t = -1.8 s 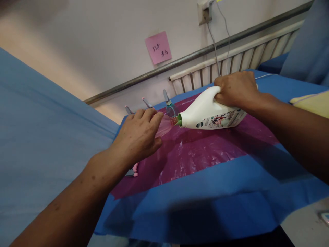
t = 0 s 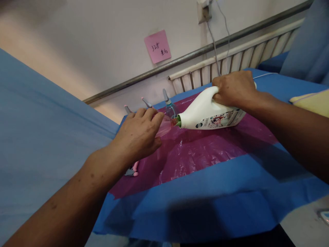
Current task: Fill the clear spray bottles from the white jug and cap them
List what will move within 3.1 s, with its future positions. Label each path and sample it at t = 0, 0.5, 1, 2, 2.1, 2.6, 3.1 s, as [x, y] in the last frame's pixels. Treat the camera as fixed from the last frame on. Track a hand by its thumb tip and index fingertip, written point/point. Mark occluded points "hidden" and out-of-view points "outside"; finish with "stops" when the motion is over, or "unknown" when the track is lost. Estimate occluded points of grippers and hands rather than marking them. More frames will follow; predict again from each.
left hand: [155, 136]/[161, 119] [156, 137]/[162, 120] [155, 137]/[162, 120] [155, 137]/[163, 120] [155, 137]/[163, 120] [154, 136]/[164, 119] [157, 129]/[167, 121]

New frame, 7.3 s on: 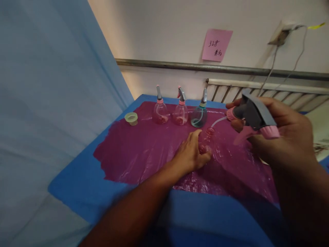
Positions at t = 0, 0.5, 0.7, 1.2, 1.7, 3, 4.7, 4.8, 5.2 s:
grey and pink trigger spray head: [252, 117] [230, 123] [219, 128] [220, 128] [217, 128] [215, 127] [208, 123] [208, 122] [210, 120]
left hand: [210, 153]/[201, 130] [213, 153]/[203, 132] [212, 156]/[205, 134] [211, 154]/[207, 133] [213, 153]/[206, 133] [211, 150]/[207, 123] unknown
right hand: [233, 126]/[237, 107] [217, 133]/[220, 119] [209, 137]/[211, 126] [210, 140]/[210, 132] [209, 135]/[213, 128] [208, 133]/[210, 128] [208, 132]/[216, 113] [207, 132]/[215, 114] [212, 131]/[210, 122]

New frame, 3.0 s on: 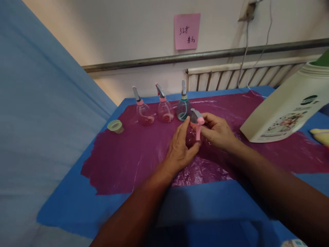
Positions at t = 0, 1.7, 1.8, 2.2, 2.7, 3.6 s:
grey and pink trigger spray head: [196, 120] [189, 117] [189, 116] [190, 114] [189, 113] [196, 106]
right hand: [190, 128]/[193, 122] [191, 126]/[196, 105] [190, 126]/[196, 106] [193, 124]/[191, 116] [193, 124]/[197, 117] [232, 122]/[226, 116]

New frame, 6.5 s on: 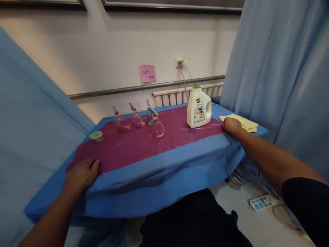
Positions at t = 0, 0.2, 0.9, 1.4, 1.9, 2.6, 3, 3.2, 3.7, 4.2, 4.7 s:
left hand: [99, 160]/[95, 161] [98, 160]/[95, 161] [100, 180]/[103, 171] [91, 175]/[91, 167] unknown
right hand: [219, 126]/[221, 122] [220, 125]/[223, 123] [206, 144]/[202, 140] [184, 150]/[179, 140] [182, 161]/[177, 152] [174, 150]/[181, 153] [164, 120]/[164, 119] [161, 112]/[158, 111] [160, 125]/[157, 121] stops

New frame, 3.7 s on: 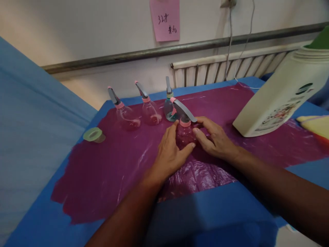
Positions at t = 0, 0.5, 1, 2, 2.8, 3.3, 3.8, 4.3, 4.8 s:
left hand: [192, 144]/[180, 120] [188, 139]/[178, 120] [184, 139]/[178, 123] [184, 135]/[181, 122] [179, 135]/[176, 138] [169, 129]/[176, 162] [168, 130]/[177, 163] [170, 130]/[177, 162] [170, 127]/[176, 150]
right hand: [194, 131]/[188, 121] [192, 131]/[186, 120] [195, 128]/[189, 121] [190, 131]/[187, 123] [200, 126]/[198, 126] [202, 120]/[208, 148] [204, 121]/[207, 149] [205, 122]/[208, 150] [197, 124]/[209, 142]

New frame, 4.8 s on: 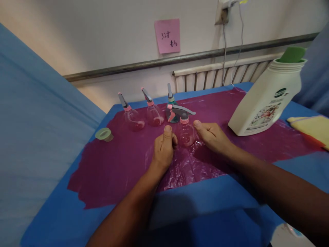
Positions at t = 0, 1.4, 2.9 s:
grey and pink trigger spray head: [180, 112] [183, 117] [189, 117]
left hand: [170, 125]/[176, 145] [194, 140]/[184, 120] [193, 139]/[183, 122]
right hand: [193, 122]/[204, 139] [182, 126]/[181, 100] [184, 127]/[174, 105]

